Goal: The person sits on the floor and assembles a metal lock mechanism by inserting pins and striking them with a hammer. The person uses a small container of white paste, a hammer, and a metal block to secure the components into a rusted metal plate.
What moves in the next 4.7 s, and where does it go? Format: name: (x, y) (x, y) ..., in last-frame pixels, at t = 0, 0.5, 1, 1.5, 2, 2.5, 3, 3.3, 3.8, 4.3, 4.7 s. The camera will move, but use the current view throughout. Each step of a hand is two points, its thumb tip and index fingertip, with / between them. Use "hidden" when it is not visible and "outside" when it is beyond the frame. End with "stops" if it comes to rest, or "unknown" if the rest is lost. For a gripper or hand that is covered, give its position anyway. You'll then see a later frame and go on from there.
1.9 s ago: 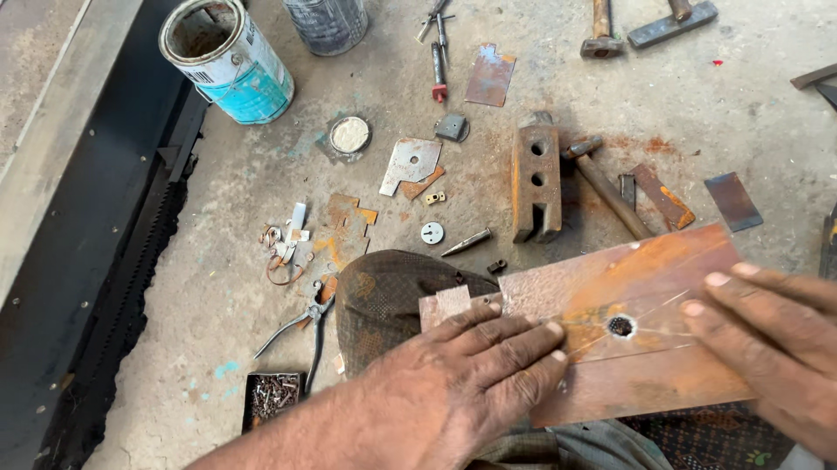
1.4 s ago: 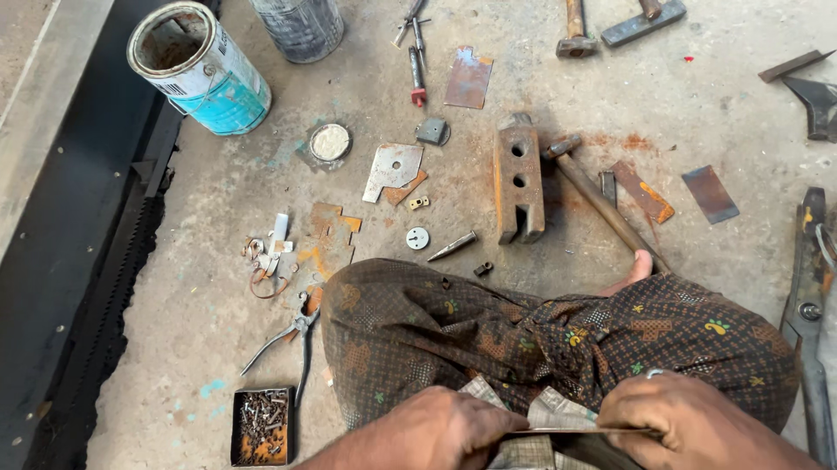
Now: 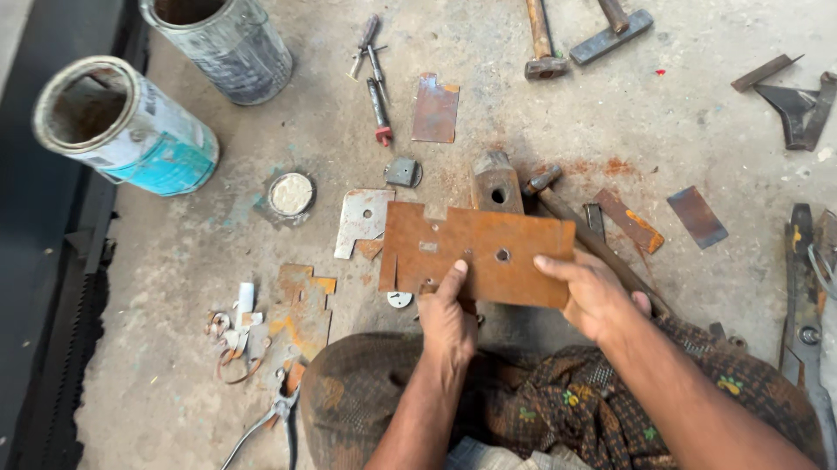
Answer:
large rusted metal plate with holes and notches: (477, 256) (469, 231) stops
ball-peen hammer with wooden handle: (585, 235) (585, 235) (585, 235) (588, 239) (652, 228) (651, 196) (727, 268) (694, 186) (739, 270) (716, 261) (729, 267)
left hand: (460, 267)/(447, 250) (455, 243)/(445, 235) stops
right hand: (540, 261)/(536, 243) (524, 224)/(525, 215) (524, 224)/(538, 210) (583, 272)/(607, 250) (667, 271)/(675, 249) (646, 260)/(642, 242) (695, 270)/(689, 258) (689, 272)/(685, 261) (707, 264)/(708, 270) (680, 271)/(681, 259) (684, 274)/(686, 255)

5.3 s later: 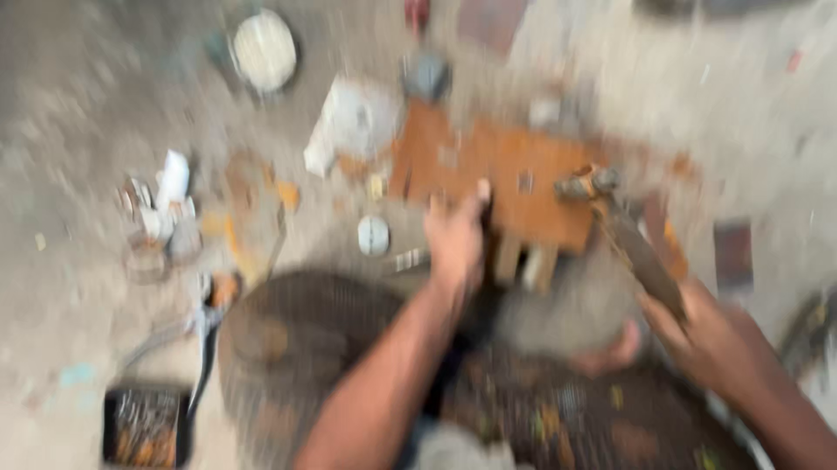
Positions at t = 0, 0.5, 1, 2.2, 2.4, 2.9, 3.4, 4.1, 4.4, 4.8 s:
large rusted metal plate with holes and notches: (498, 178) (500, 176) (511, 165) (537, 192) stops
ball-peen hammer with wooden handle: (638, 255) (677, 231) (526, 114) (551, 138) (671, 185) (723, 236) (789, 348) (648, 241) (671, 265) (767, 315)
left hand: (484, 184)/(460, 166) (483, 189)/(472, 177) (508, 195)/(517, 201) (498, 206)/(494, 191) (499, 208)/(494, 195) (491, 203)/(486, 191) (494, 201)/(491, 189) (488, 207)/(467, 184) (492, 203)/(481, 189) (493, 204)/(486, 190)
right hand: (650, 295)/(673, 276) (647, 293)/(668, 283) (521, 183)/(539, 153) (540, 196)/(566, 165) (659, 248)/(684, 219) (689, 300)/(688, 293) (747, 317)/(742, 288) (659, 297)/(663, 277) (653, 306)/(658, 284) (663, 318)/(671, 293)

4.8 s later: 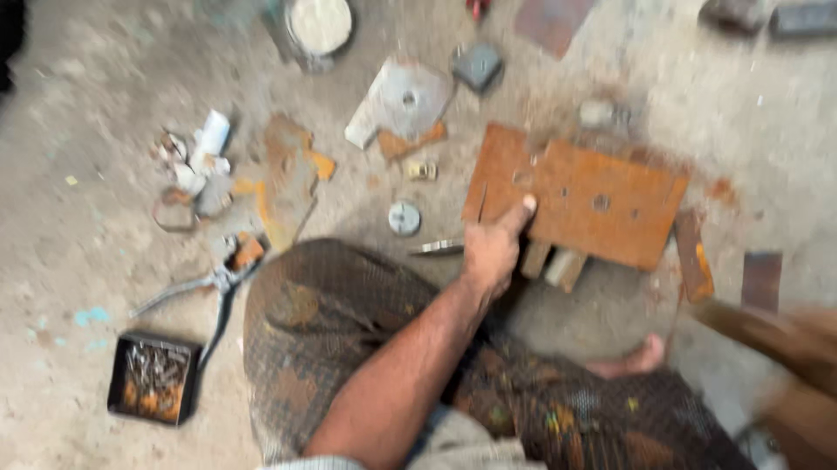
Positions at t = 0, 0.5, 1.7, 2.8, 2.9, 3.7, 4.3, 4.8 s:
large rusted metal plate with holes and notches: (574, 197) (574, 195) (562, 185) (563, 163) (561, 163) (561, 162) (616, 178) (541, 208)
ball-peen hammer with wooden handle: (791, 346) (647, 276) (685, 263) (646, 261) (656, 246) (660, 250) (785, 261) (701, 249)
left hand: (529, 203)/(522, 188) (530, 202)/(520, 184) (519, 185)/(510, 170) (516, 162)/(505, 145) (514, 164)/(501, 143) (513, 166)/(502, 146) (555, 263)/(575, 201) (490, 226)/(527, 197)
right hand: (683, 337)/(694, 313) (658, 324)/(680, 305) (670, 321)/(708, 271) (649, 317)/(673, 269) (649, 317)/(678, 262) (651, 320)/(682, 265) (720, 307)/(787, 273) (662, 288)/(723, 250)

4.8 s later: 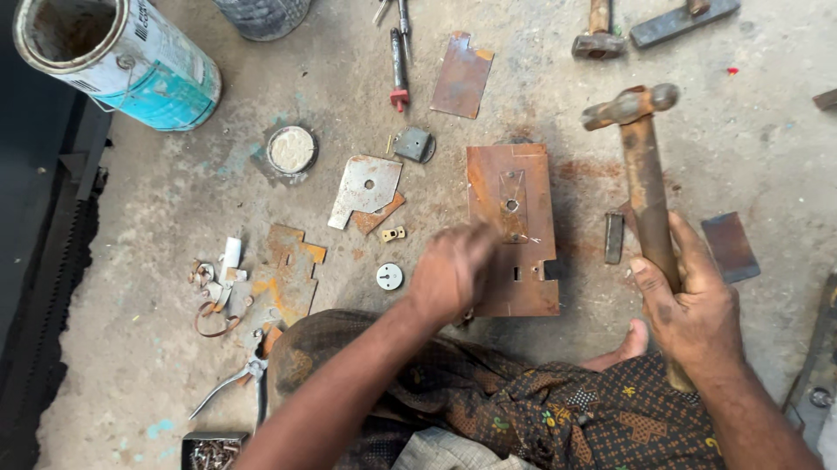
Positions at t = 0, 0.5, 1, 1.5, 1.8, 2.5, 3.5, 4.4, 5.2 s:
ball-peen hammer with wooden handle: (653, 222) (598, 230) (584, 233) (639, 253) (608, 278) (609, 290) (609, 253) (581, 247) (624, 250)
left hand: (475, 258)/(498, 224) (506, 217)/(480, 214) (511, 213)/(484, 207) (515, 200)/(488, 199) (517, 206)/(494, 195) (517, 210)/(496, 203) (511, 208)/(491, 192) (508, 230)/(490, 228) (508, 236)/(495, 232)
right hand: (635, 266)/(671, 217) (603, 280)/(621, 224) (600, 287)/(605, 227) (659, 322)/(677, 264) (642, 347)/(638, 286) (650, 357)/(651, 299) (641, 329)/(636, 270) (610, 303)/(609, 243) (634, 290)/(636, 240)

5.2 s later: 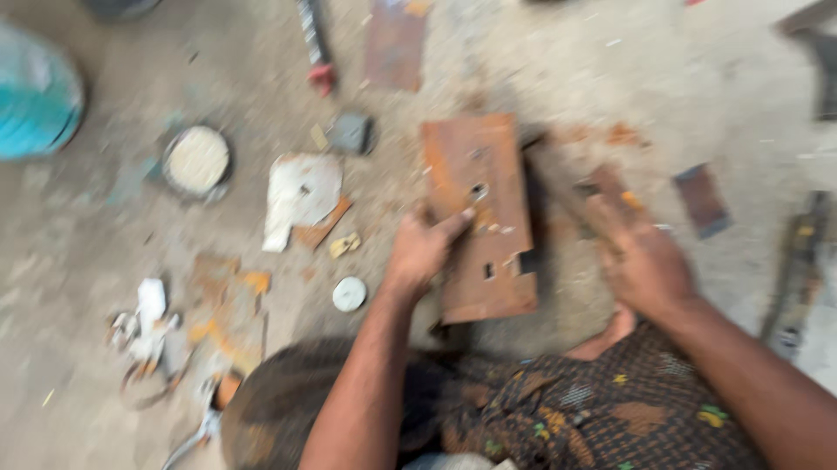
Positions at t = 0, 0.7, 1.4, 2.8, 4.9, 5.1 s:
ball-peen hammer with wooden handle: (588, 215) (575, 226) (573, 236) stops
left hand: (468, 216)/(452, 210) (441, 199)/(427, 201) (437, 358)/(416, 337) (467, 358)/(449, 339) unknown
right hand: (600, 250)/(598, 199) (580, 247)/(588, 205) (539, 309)/(541, 268) (565, 316)/(571, 273) (576, 450)/(573, 396) (580, 451)/(577, 398)

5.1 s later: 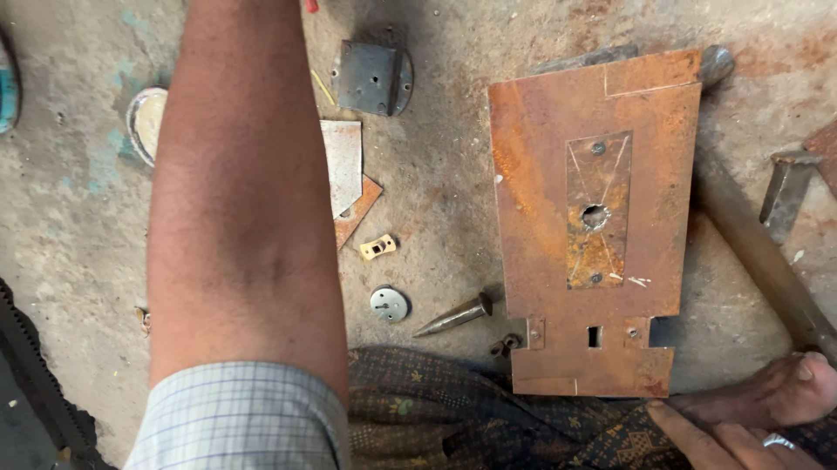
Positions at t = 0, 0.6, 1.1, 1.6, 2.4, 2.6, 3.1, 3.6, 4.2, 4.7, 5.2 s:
large rusted metal plate with holes and notches: (592, 232) (592, 232) (592, 232) (592, 232) (592, 232) (592, 232) (592, 232) (592, 232) (592, 232) (799, 156) (627, 199)
pointed steel punch: (454, 317) (454, 317) (454, 317) (454, 317) (454, 317) (454, 317) (454, 317) (459, 272) (370, 232) (368, 176) (394, 178)
right hand: (666, 430)/(672, 371) (673, 437)/(680, 370) (825, 456)/(650, 365) (646, 371)/(610, 329) outside outside (651, 237)/(713, 162) outside (726, 149)/(770, 107) (800, 174)/(804, 140) (700, 207)/(694, 185)

